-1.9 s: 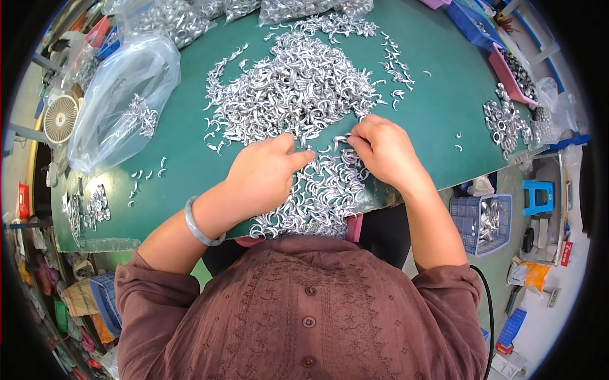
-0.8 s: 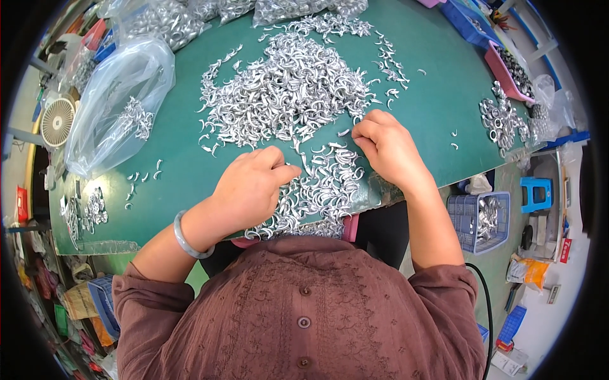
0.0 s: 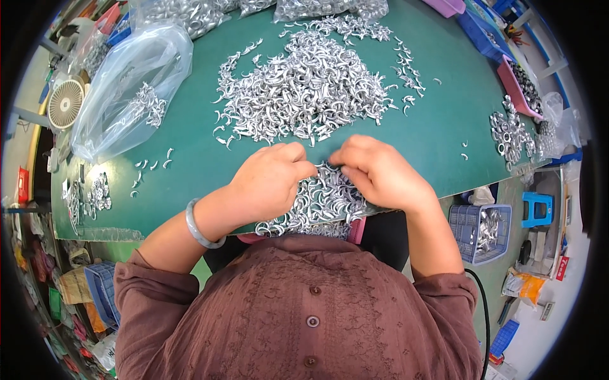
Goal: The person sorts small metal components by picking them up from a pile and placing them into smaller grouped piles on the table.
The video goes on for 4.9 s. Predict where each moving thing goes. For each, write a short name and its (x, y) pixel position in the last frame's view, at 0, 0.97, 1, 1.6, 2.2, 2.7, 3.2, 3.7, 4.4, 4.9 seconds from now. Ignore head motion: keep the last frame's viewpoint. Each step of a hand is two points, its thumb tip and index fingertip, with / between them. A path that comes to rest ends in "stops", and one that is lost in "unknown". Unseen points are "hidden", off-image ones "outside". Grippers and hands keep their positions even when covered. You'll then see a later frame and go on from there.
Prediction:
left hand: (288, 176)/(312, 172) (284, 165)/(307, 146) (283, 165)/(306, 145) (302, 165)/(326, 152) (306, 164)/(328, 152) (294, 163)/(319, 156) (303, 152)/(326, 141) (306, 146)/(326, 131) (305, 148)/(325, 137) (306, 162)/(330, 152)
right hand: (349, 171)/(334, 162) (358, 149)/(344, 139) (360, 150)/(344, 140) (360, 158)/(343, 150) (365, 146)/(352, 136) (359, 149)/(341, 140) (365, 150)/(347, 142) (374, 139)/(354, 127) (372, 147)/(357, 138) (370, 153)/(352, 142)

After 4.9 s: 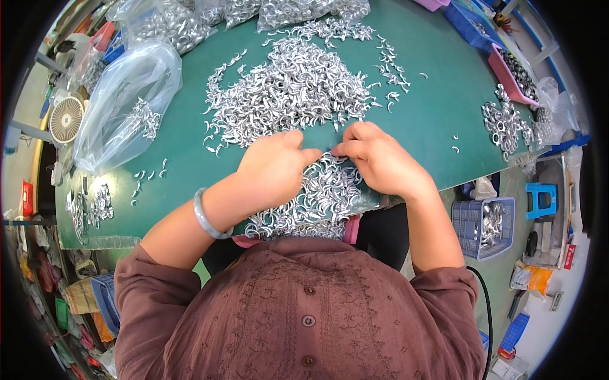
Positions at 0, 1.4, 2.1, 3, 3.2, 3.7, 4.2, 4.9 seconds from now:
left hand: (293, 165)/(316, 154) (272, 159)/(283, 143) (272, 156)/(269, 153) (262, 172)/(280, 161) (245, 154)/(259, 135) (234, 157)/(249, 144) (228, 161)/(243, 147) (232, 163)/(246, 153)
right hand: (357, 153)/(337, 143) (321, 159)/(309, 150) (319, 153)/(313, 142) (316, 161)/(306, 152) (306, 147)/(291, 138) (304, 142)/(279, 132) (323, 132)/(312, 129) (320, 150)/(296, 146)

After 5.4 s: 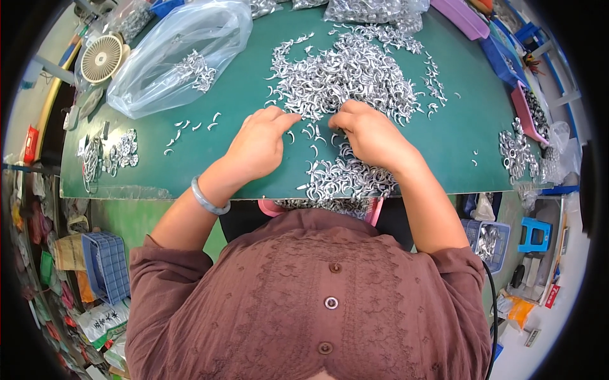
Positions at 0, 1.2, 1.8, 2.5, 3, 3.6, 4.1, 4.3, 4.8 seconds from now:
left hand: (274, 133)/(295, 119) (302, 131)/(299, 127) (272, 127)/(273, 130) (268, 149)/(289, 135) (260, 134)/(285, 124) (260, 132)/(285, 124) (255, 129)/(275, 121) (261, 130)/(274, 120) (279, 122)/(279, 121)
right hand: (348, 130)/(329, 120) (335, 133)/(328, 120) (331, 144)/(321, 141) (336, 137)/(317, 127) (349, 135)/(328, 126) (336, 132)/(319, 123) (316, 128)/(305, 125) (314, 126)/(303, 124) (298, 121)/(291, 119)

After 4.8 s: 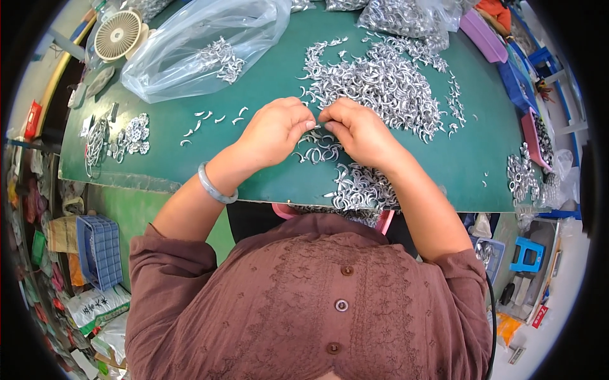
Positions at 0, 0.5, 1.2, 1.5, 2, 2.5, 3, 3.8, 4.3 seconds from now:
curved silver metal piece: (315, 126) (215, 115) hidden hidden hidden hidden hidden hidden hidden
left hand: (309, 124)/(308, 123) (218, 116)/(218, 107) (290, 123)/(309, 108) (281, 138)/(305, 123) (281, 133)/(303, 122) (296, 141)/(324, 133) (298, 129)/(322, 118) (299, 125)/(326, 119) (298, 123)/(326, 114)
right hand: (328, 126)/(321, 123) (331, 135)/(308, 119) (358, 139)/(336, 111) (361, 140)/(342, 122) (363, 140)/(351, 127) (371, 154)/(363, 146) (363, 143)/(351, 128) (372, 144)/(362, 131) (375, 141)/(363, 123)

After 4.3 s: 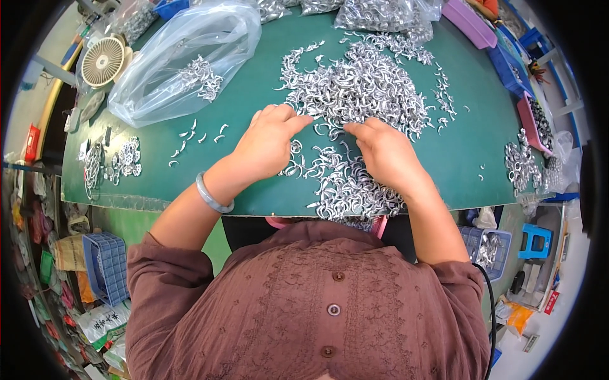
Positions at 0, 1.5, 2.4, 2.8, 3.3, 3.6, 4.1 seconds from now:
small pile of curved silver metal pieces: (350, 190) (350, 190) (345, 197) (349, 194) (347, 206) (352, 205) (361, 203)
left hand: (280, 134)/(307, 122) (295, 142)/(323, 129) (333, 199)/(338, 157) (349, 222)/(351, 149) (336, 232)/(347, 173) (337, 237)/(351, 180) (360, 209)/(372, 167)
right hand: (360, 145)/(346, 128) (367, 144)/(352, 130) (362, 190)/(355, 166) (354, 197)/(364, 152) (349, 223)/(354, 183) (361, 213)/(364, 181) (399, 128)/(410, 96)

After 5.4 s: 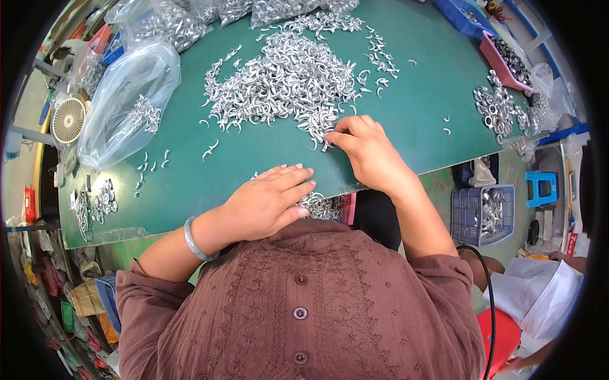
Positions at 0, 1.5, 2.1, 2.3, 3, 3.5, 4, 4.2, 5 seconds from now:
small pile of curved silver metal pieces: (297, 198) (284, 199) stops
curved silver metal piece: hidden (322, 152) (327, 150) (294, 137) (136, 161) stops
curved silver metal piece: hidden (328, 149) (347, 139) (343, 146) (331, 163) stops
left hand: (299, 213)/(311, 185) (314, 160)/(315, 153) (323, 155)/(321, 151) (285, 142)/(283, 138) (140, 156)/(138, 153) (293, 159)/(312, 143) (286, 161)/(301, 152) (290, 165)/(306, 154) (275, 163)/(296, 154)
right hand: (350, 146)/(330, 137) (330, 157)/(332, 151) (352, 142)/(352, 139) (351, 150)/(349, 145) (346, 146)/(336, 132) (349, 157)/(332, 150) (345, 151)/(327, 144) (346, 150)/(330, 142) (347, 165)/(334, 159)

